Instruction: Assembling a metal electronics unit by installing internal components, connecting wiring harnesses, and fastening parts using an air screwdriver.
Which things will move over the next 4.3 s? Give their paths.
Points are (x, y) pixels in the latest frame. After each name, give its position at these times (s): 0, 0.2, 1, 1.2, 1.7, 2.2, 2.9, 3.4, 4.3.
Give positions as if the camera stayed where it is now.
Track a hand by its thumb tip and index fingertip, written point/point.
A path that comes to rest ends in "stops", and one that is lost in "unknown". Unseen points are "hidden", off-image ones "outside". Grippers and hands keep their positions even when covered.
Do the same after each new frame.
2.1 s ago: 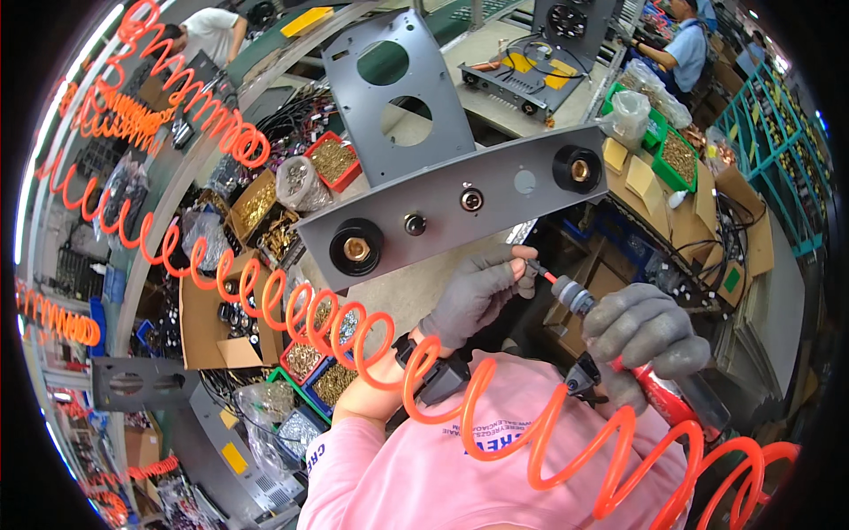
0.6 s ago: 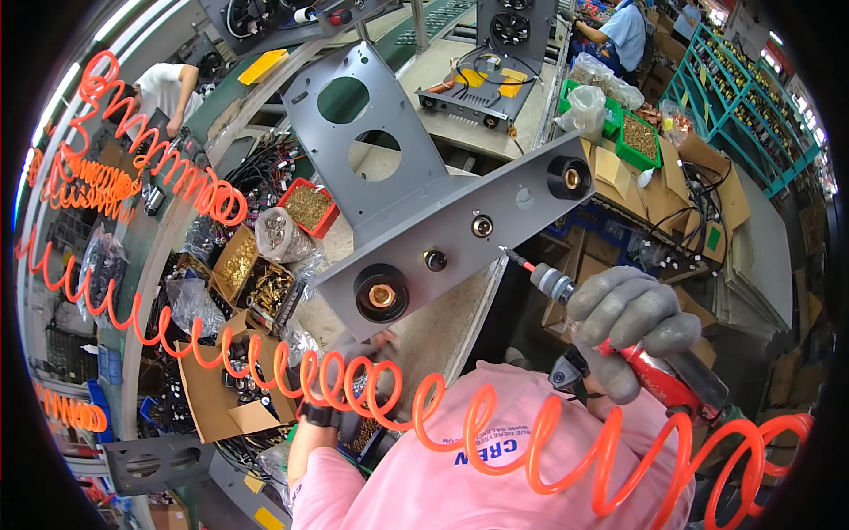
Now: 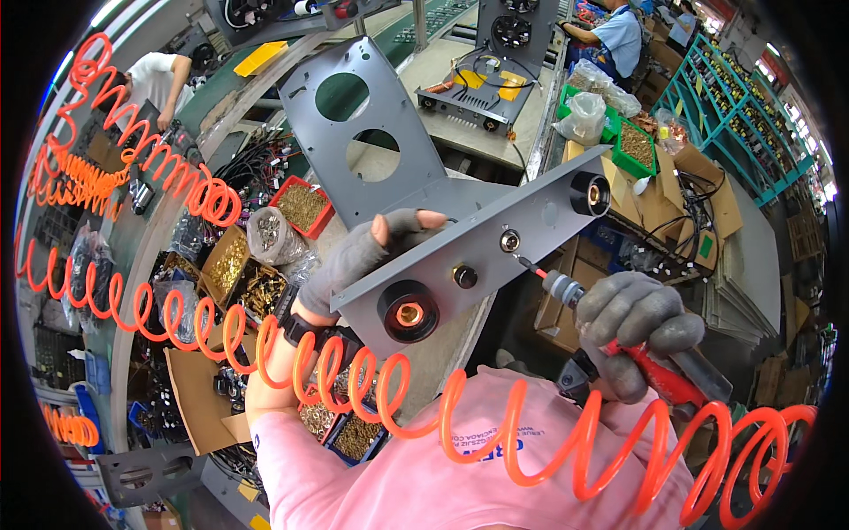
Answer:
red air screwdriver: (639, 355) (641, 349) (634, 346) (635, 349) (670, 402) (610, 369) (535, 489) outside outside
gray metal chassis: (448, 238) (447, 236) (438, 239) (441, 234) (451, 224) (443, 196) stops
left hand: (376, 214)/(439, 227) (412, 203)/(481, 232) (421, 202)/(489, 225) (418, 206)/(484, 229) (349, 207)/(402, 205) (327, 411)/(315, 398) outside outside unknown
right hand: (609, 365)/(657, 344) (607, 356)/(658, 337) (603, 344)/(644, 321) (600, 370)/(642, 322) (635, 414)/(675, 389) (588, 402)/(596, 378) (539, 496)/(507, 495) outside outside

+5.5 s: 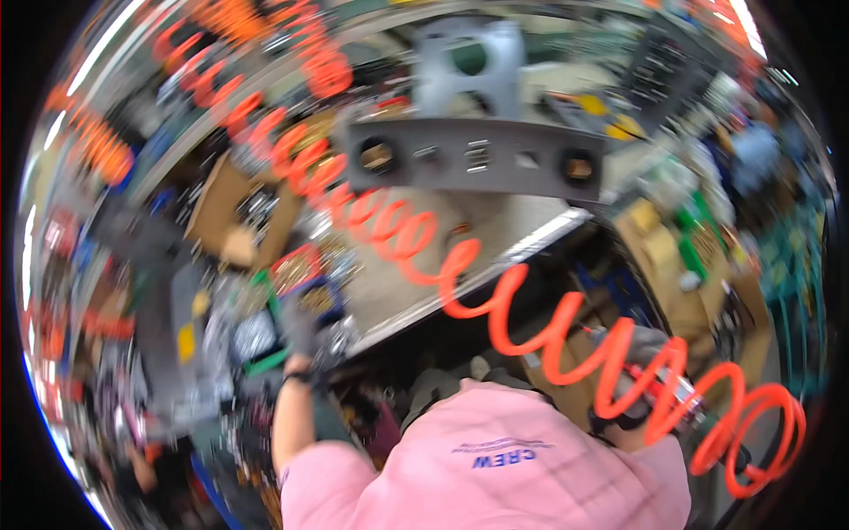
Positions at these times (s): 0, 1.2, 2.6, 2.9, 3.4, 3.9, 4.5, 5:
red air screwdriver: (659, 382) (609, 437) (578, 515) (579, 503) (557, 527) outside outside outside
left hand: (304, 311)/(302, 294) (366, 304)/(369, 292) (587, 383)/(579, 393) (585, 356)/(588, 361) (615, 370)/(631, 373) (662, 360)/(668, 379) (650, 375)/(655, 395) (655, 393)/(655, 413)
right hand: (617, 388)/(632, 358) (571, 407)/(604, 404) (578, 479)/(600, 495) (570, 465)/(594, 482) (555, 483)/(566, 502) (562, 517)/(579, 527) (569, 513)/(577, 529) (565, 520)/outside

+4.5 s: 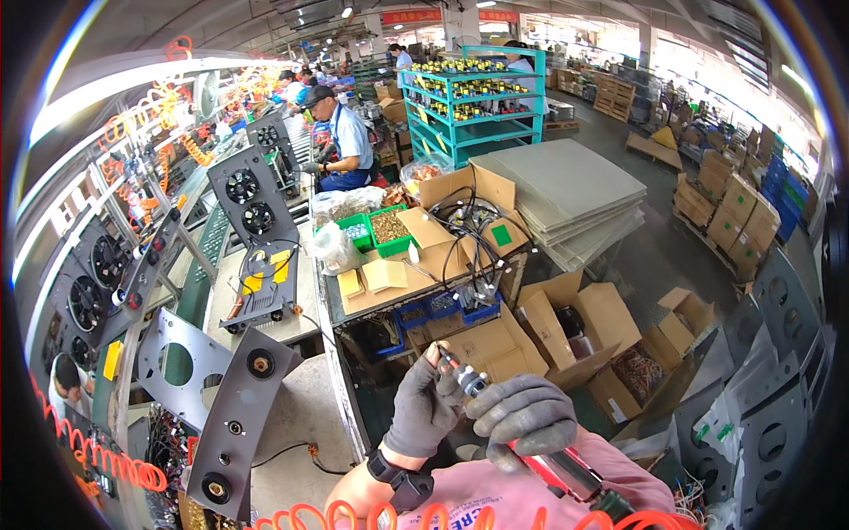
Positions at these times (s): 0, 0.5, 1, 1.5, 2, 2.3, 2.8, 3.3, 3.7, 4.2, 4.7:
red air screwdriver: (539, 450) (554, 452) (553, 456) (551, 459) (559, 463) (562, 464) (563, 459) (559, 448) (569, 444) (563, 447) (556, 447)
left hand: (425, 351)/(442, 349) (439, 349)/(457, 349) (432, 355)/(451, 354) (438, 347)/(455, 343) (443, 355)/(461, 351) (444, 355)/(457, 353) (449, 353)/(463, 350) (448, 347)/(463, 345) (457, 345)/(472, 342) (453, 346)/(468, 344) (447, 349)/(462, 344)
right hand: (494, 449)/(518, 438) (506, 448)/(532, 443) (496, 453)/(526, 449) (502, 456)/(527, 450) (512, 456)/(535, 451) (511, 453)/(535, 451) (508, 448)/(540, 442) (508, 439)/(535, 431) (522, 434)/(544, 426) (513, 430)/(543, 429) (504, 432)/(532, 430)

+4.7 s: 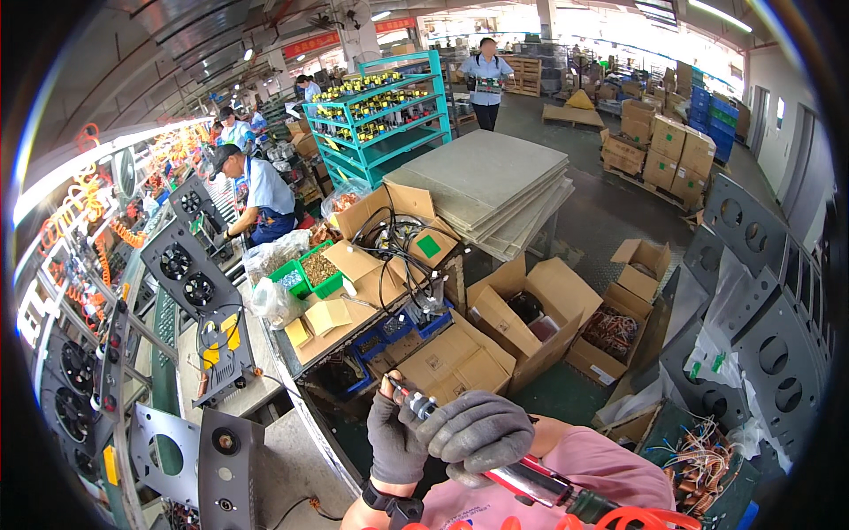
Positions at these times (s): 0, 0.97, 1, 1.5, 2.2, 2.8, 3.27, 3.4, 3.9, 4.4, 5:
red air screwdriver: (505, 468) (504, 474) (502, 474) (454, 462) (486, 464) (478, 457) (360, 491) (342, 514) outside (288, 504) (270, 510)
black cable with connector and orange coil: (314, 502) (314, 502) (314, 502) (314, 502) (314, 502) (314, 502) (314, 502) (314, 502) (316, 502) (277, 515) (216, 529)
left hand: (384, 387)/(396, 379) (380, 385)/(395, 378) (380, 385)/(395, 378) (366, 391)/(377, 380) (386, 378)/(401, 377) (381, 384)/(404, 377) (397, 499)/(392, 483) (385, 525)/(383, 514) (365, 501)/(357, 504) outside outside/(169, 529)
right hand: (447, 463)/(472, 459) (444, 466)/(470, 460) (445, 469)/(468, 461) (419, 477)/(439, 456) (437, 460)/(452, 449) (433, 466)/(443, 453) (359, 511)/(358, 487) outside/(340, 508) outside outside/(298, 500) outside/(279, 518)

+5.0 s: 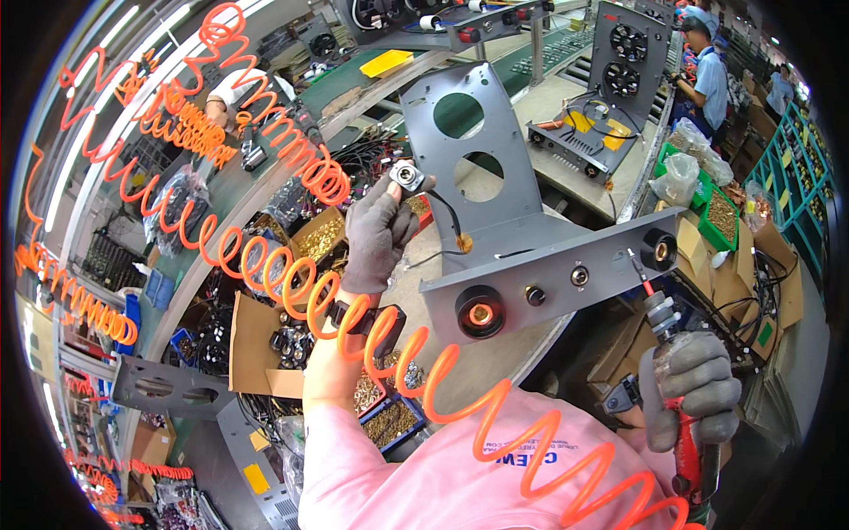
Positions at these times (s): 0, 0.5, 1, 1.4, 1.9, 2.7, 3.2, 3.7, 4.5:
red air screwdriver: (687, 404) (692, 417) (699, 416) (706, 406) (705, 395) (723, 350) (723, 344) (719, 324) (716, 318)
black cable with connector and orange coil: (455, 225) (533, 203) (614, 261) (611, 261) (608, 265) hidden hidden hidden (619, 263)
left hand: (393, 181)/(413, 167) (538, 189)/(552, 187) (596, 253)/(614, 243) (604, 249)/(614, 243) (587, 238)/(594, 252) unknown
right hand: (630, 446)/(692, 427) (651, 443)/(698, 436) (670, 443)/(704, 431) (680, 431)/(712, 418) (678, 415)/(710, 399) (705, 376)/(735, 343) (699, 368)/(733, 328) (689, 333)/(735, 303) (690, 323)/(727, 292)

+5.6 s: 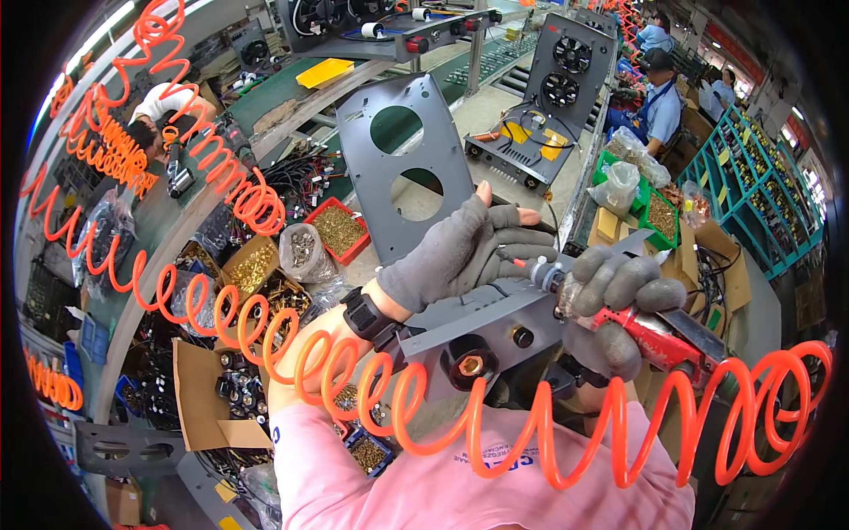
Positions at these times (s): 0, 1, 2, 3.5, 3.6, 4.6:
red air screwdriver: (634, 325) (645, 335) (657, 336) (661, 334) stops
left hand: (483, 178)/(538, 218) (507, 248)/(519, 251) (515, 248)/(522, 250) (518, 249)/(519, 256) stops
right hand: (613, 351)/(656, 291) (623, 353)/(672, 311) (630, 356)/(685, 307) (634, 351)/(676, 311) (634, 350)/(675, 310) (640, 349)/(683, 305)

